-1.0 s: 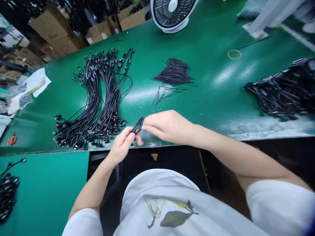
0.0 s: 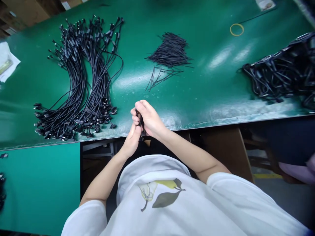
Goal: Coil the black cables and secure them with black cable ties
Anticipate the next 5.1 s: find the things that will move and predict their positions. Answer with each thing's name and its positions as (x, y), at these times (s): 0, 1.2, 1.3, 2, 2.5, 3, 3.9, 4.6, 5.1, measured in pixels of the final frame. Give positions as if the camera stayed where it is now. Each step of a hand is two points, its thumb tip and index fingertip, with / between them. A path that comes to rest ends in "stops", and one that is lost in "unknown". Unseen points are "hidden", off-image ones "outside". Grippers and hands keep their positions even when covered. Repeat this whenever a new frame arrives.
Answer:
black cable: (141, 124) (134, 111) (135, 110) (147, 114) (152, 116) (153, 112) (151, 135) (141, 100) (151, 112)
left hand: (139, 125)/(142, 129) (137, 107)/(137, 112) (139, 107)/(139, 111) (149, 117)/(151, 123) (158, 130)/(157, 133) (155, 117)/(155, 124) (157, 125)/(159, 132) (146, 100)/(147, 104) (156, 108)/(153, 116)
right hand: (134, 101)/(137, 106) (140, 119)/(139, 111) (140, 119)/(137, 114) (144, 114)/(140, 110) (146, 111)/(146, 117) (151, 101)/(148, 106) (157, 124)/(162, 125) (145, 116)/(143, 114) (157, 109)/(148, 110)

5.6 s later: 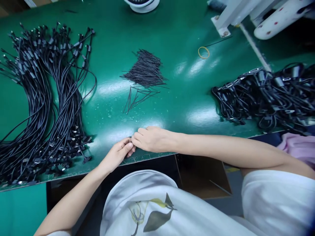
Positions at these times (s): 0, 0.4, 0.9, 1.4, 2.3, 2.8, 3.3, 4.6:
black cable: (132, 140) (139, 137) (114, 121) (119, 137) (117, 181) (112, 161) (102, 179) (107, 151)
black cable tie: hidden hidden (163, 78) (111, 138) hidden hidden hidden hidden
left hand: (134, 142)/(133, 150) (136, 139)/(134, 147) (116, 125)/(120, 131) (118, 141)/(124, 138) (125, 178)/(122, 177) (106, 156)/(111, 160) (102, 167)/(111, 164) (101, 160)/(110, 148)
right hand: (138, 141)/(139, 142) (138, 129)/(141, 130) (165, 78)/(165, 78) (123, 146)/(123, 145) (121, 181)/(130, 177) (113, 159)/(117, 159) (107, 171)/(111, 172) (115, 159)/(113, 142)

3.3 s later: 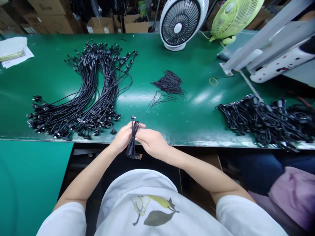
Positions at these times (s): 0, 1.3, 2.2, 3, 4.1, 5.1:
black cable: (133, 140) (139, 123) (154, 125) (281, 103) hidden hidden
black cable: hidden hidden hidden hidden (84, 96) (74, 48)
left hand: (138, 129)/(144, 129) (138, 123)/(141, 122) (154, 129)/(151, 124) (105, 116)/(105, 107) (79, 102)/(84, 101) (46, 114)/(50, 124)
right hand: (139, 135)/(139, 139) (142, 132)/(142, 121) (161, 128)/(156, 123) (270, 104)/(266, 106) (97, 95)/(91, 89) unknown

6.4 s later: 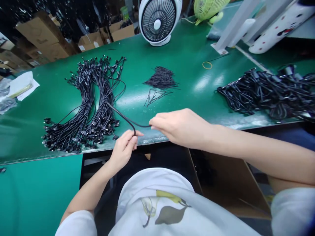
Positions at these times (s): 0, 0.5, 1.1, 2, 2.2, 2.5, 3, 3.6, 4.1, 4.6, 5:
black cable: (132, 124) (146, 135) (129, 115) (140, 127) (147, 130) (141, 133) (145, 136) (147, 135) (150, 134) (153, 140) (158, 151)
left hand: (136, 137)/(143, 136) (144, 140)/(144, 141) (98, 121)/(104, 118) (138, 127)/(140, 132) (140, 129)/(141, 139) (135, 127)/(138, 138) (142, 132)/(144, 138) (148, 134)/(151, 136) (149, 132)/(159, 139) (154, 139)/(156, 146) (161, 146)/(163, 154)
right hand: (153, 124)/(154, 126) (151, 127)/(153, 129) (174, 117)/(167, 115) (147, 123)/(147, 124) (149, 116)/(149, 123) (144, 124)/(139, 127) (138, 124)/(141, 125) (140, 124)/(139, 129) (145, 122)/(141, 129) (153, 143)/(152, 139) (161, 142)/(164, 143)

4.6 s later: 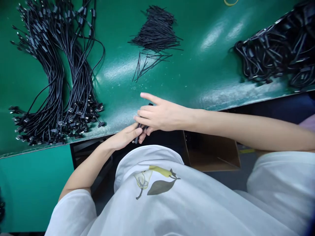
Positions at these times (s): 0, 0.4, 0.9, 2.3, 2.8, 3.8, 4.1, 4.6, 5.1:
black cable: (141, 128) (147, 139) (150, 131) (134, 96) (140, 98) (128, 112) (119, 105) (120, 127) (121, 124)
black cable tie: hidden hidden hidden (173, 44) (134, 101) hidden hidden hidden hidden
left hand: (143, 128)/(146, 133) (151, 136)/(154, 141) (153, 131)/(153, 137) (136, 98)/(140, 100) (139, 104)/(143, 100) (127, 108)/(127, 107) (117, 108)/(116, 102) (116, 120)/(124, 113) (128, 124)/(131, 128)
right hand: (142, 133)/(141, 127) (152, 129)/(155, 129) (153, 126)/(156, 126) (178, 43)/(177, 44) (143, 107)/(143, 108) (130, 112)/(131, 110) (119, 104)/(122, 110) (124, 127)/(131, 127) (127, 122)/(130, 126)

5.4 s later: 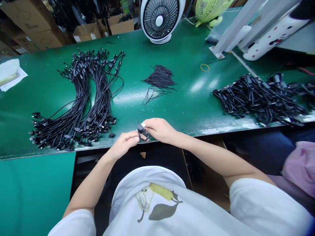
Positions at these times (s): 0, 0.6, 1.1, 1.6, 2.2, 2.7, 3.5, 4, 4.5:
black cable: (143, 132) (140, 128) (144, 135) (152, 135) (158, 125) (161, 118) (153, 120) hidden hidden
left hand: (138, 134)/(141, 139) (141, 133)/(138, 127) (149, 138)/(149, 134) (155, 142)/(154, 134) (154, 125)/(155, 114) (157, 115)/(157, 114) (155, 121)/(152, 116) (133, 122)/(133, 114) (99, 119)/(98, 112)
right hand: (142, 127)/(145, 132) (139, 128)/(142, 136) (145, 136)/(152, 130) (157, 135)/(162, 133) (163, 128)/(166, 131) (167, 121)/(166, 117) (153, 125)/(156, 122) unknown

